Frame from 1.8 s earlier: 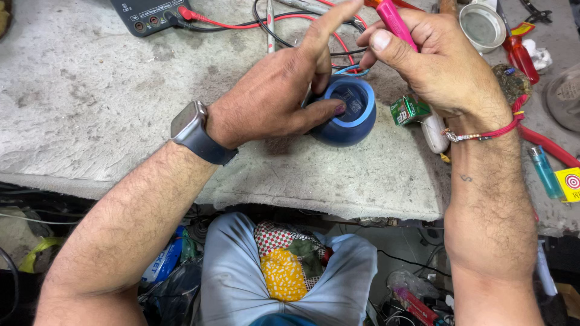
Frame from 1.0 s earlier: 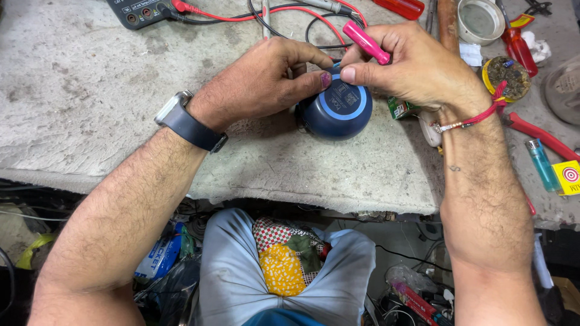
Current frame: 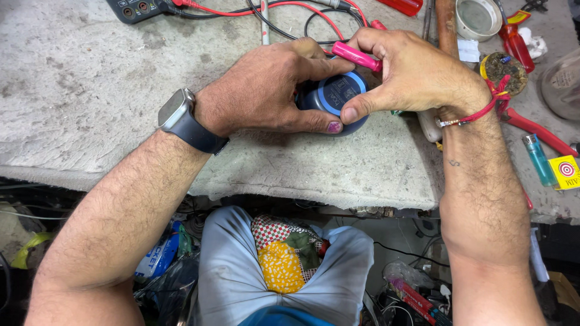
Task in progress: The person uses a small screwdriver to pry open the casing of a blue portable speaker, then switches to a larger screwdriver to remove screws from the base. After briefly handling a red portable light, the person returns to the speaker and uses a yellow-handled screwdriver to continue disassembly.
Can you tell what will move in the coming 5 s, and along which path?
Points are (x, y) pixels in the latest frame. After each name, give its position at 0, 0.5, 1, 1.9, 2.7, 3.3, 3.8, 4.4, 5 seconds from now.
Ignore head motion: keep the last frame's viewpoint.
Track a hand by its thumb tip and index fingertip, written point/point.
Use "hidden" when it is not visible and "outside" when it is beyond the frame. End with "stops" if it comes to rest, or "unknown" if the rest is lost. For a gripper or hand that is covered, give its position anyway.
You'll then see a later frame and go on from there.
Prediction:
round blue portable speaker: (335, 102) (336, 103) (338, 102) (338, 111) (339, 114) (333, 109) (341, 115) (329, 89) (356, 69)
round blue-grey speaker grille cover: hidden hidden hidden hidden hidden hidden hidden (332, 91) (370, 68)
small pink-handled screwdriver: (361, 58) (370, 53) (369, 57) (375, 52) (368, 48) (371, 73) (372, 64) (419, 31) (424, 38)
left hand: (332, 132)/(350, 68) (336, 131)/(354, 73) (341, 113)/(351, 64) (341, 125)/(364, 85) (344, 134)/(350, 84) (337, 153)/(344, 78) (333, 157)/(356, 75) (337, 53)/(333, 66) (324, 89)/(334, 13)
right hand: (347, 120)/(345, 65) (354, 115)/(347, 73) (359, 110)/(345, 69) (367, 100)/(350, 69) (351, 86)/(351, 74) (351, 112)/(370, 100) (348, 118)/(371, 95) (411, 51)/(406, 49) (404, 65)/(412, 43)

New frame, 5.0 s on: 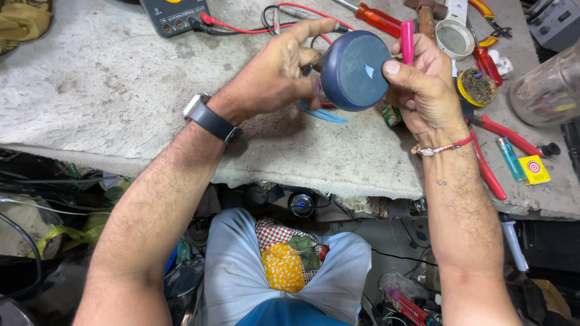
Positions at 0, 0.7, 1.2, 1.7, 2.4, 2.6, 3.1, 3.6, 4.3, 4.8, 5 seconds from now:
round blue portable speaker: (352, 72) (327, 119) (331, 117) (330, 115) (335, 115) (336, 115) (339, 116) (339, 118) (336, 117) stops
round blue-grey speaker grille cover: (363, 71) (328, 113) (331, 110) (329, 110) (334, 109) (335, 110) (343, 112) (346, 114) (340, 114) stops
small pink-handled screwdriver: (408, 45) (410, 70) (420, 141) (404, 134) (352, 127) (353, 129) (360, 129) (356, 118) (350, 101) (359, 125) (362, 134)
left hand: (324, 87)/(333, 25) (321, 147)/(340, 76) (325, 150)/(351, 91) (331, 151)/(344, 92) (338, 140)/(347, 93) (347, 147)/(352, 97) (346, 133)/(354, 100) (342, 136)/(353, 102) (338, 136)/(354, 91) (339, 137)/(358, 78) (338, 138)/(348, 99)
right hand: (392, 67)/(399, 50) (419, 46)/(408, 60) (411, 133)/(428, 129) (386, 139)/(397, 126) (356, 138)/(351, 118) (362, 144)/(358, 122) (369, 147)/(365, 128) (372, 140)/(361, 117) (361, 120)/(357, 109) (358, 111)/(358, 108) (360, 107)/(358, 108)

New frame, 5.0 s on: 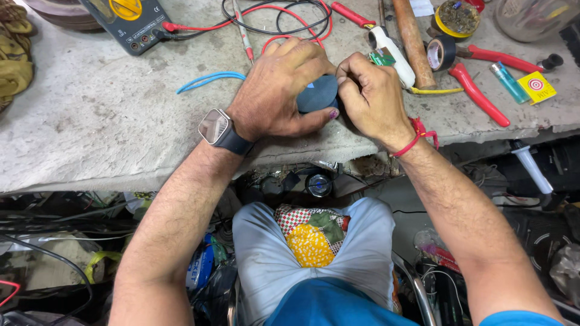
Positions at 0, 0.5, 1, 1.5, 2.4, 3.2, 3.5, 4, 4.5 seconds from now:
round blue portable speaker: (318, 96) (314, 92) (308, 105) (310, 106) (310, 104) (306, 96) (310, 96) (320, 100) (318, 98)
round blue-grey speaker grille cover: (318, 92) (312, 81) (306, 96) (318, 71) hidden hidden (223, 55) stops
small pink-handled screwdriver: (353, 106) (367, 127) (343, 120) (324, 117) (302, 129) (403, 93) (416, 85) (429, 64) (418, 88)
left hand: (329, 116)/(329, 74) (333, 105)/(309, 62) (339, 90)/(296, 57) (333, 78)/(294, 63) (332, 76)/(292, 62) unknown
right hand: (345, 79)/(344, 80) (360, 121)/(363, 116) (349, 132)/(350, 122) (334, 133)/(332, 119) (313, 129)/(318, 126) (391, 90)/(392, 85) (413, 83)/(425, 87) (428, 69)/(451, 60) (417, 91)/(471, 76)

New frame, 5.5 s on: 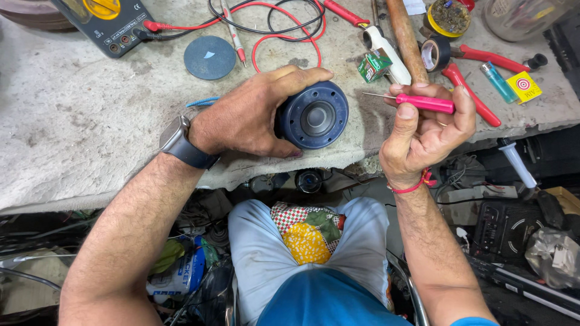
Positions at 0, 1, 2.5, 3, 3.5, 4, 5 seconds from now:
round blue portable speaker: (314, 115) (311, 111) (307, 110) (305, 108) stops
small pink-handled screwdriver: (410, 101) (362, 148) (356, 124) (351, 96) (344, 99) (328, 93) (349, 90)
left hand: (295, 154)/(328, 73) (294, 154)/(319, 69) (293, 152)/(312, 74) (296, 152)/(307, 76) (295, 153)/(304, 76) (300, 147)/(304, 69) (301, 146)/(306, 64)
right hand: (405, 105)/(459, 91) (361, 150)/(413, 146) (347, 129)/(375, 110) (353, 97)/(355, 71) (340, 99)/(348, 78) (327, 94)/(333, 65) (332, 93)/(356, 66)

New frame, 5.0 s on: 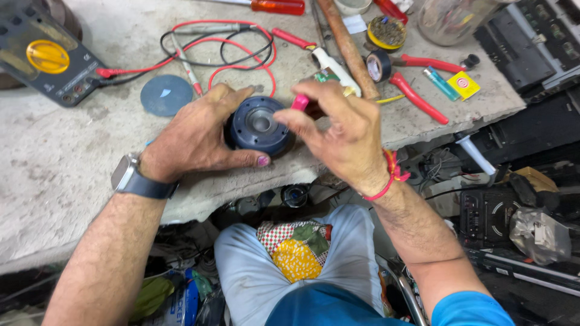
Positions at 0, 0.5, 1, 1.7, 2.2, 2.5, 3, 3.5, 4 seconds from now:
small pink-handled screwdriver: (299, 105) (295, 88) (292, 75) stops
large red-handled screwdriver: (388, 7) (388, 7) outside (426, 26) (380, 39) (349, 48) (353, 51) (340, 56) (324, 52)
left hand: (265, 164)/(258, 86) (264, 164)/(256, 86) (269, 166)/(261, 88) (268, 162)/(261, 88) (270, 162)/(259, 89) (270, 163)/(259, 90) (271, 163)/(260, 88) (281, 163)/(254, 84) (279, 157)/(253, 94)
right hand: (282, 111)/(297, 83) (297, 67)/(301, 55) (405, 8)/outside outside (411, 7)/outside (406, 24)/(391, 13) (406, 43)/(393, 35) (396, 41)/(375, 25) (385, 15)/(354, 16)

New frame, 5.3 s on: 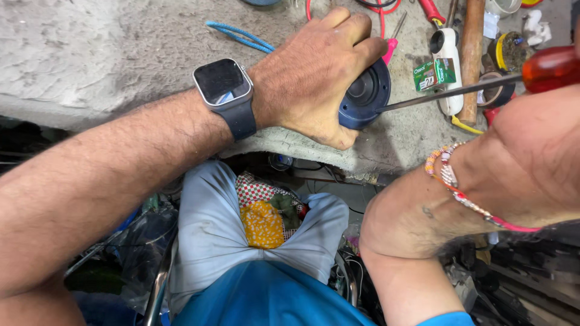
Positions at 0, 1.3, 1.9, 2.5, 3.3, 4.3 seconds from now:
round blue portable speaker: (364, 93) (365, 96) (373, 92) (377, 95) (374, 100) (387, 104)
large red-handled screwdriver: (517, 78) (515, 66) (487, 55) (476, 62) (521, 44) (502, 139)
left hand: (348, 128)/(376, 45) (345, 129)/(372, 54) (365, 118)/(369, 64) (372, 119)/(379, 60) (362, 126)/(374, 74) (376, 160)/(425, 60)
right hand: outside/(514, 99) outside/(529, 72) outside/(534, 39) outside/(554, 24) outside/(531, 56) (486, 136)/(477, 110)

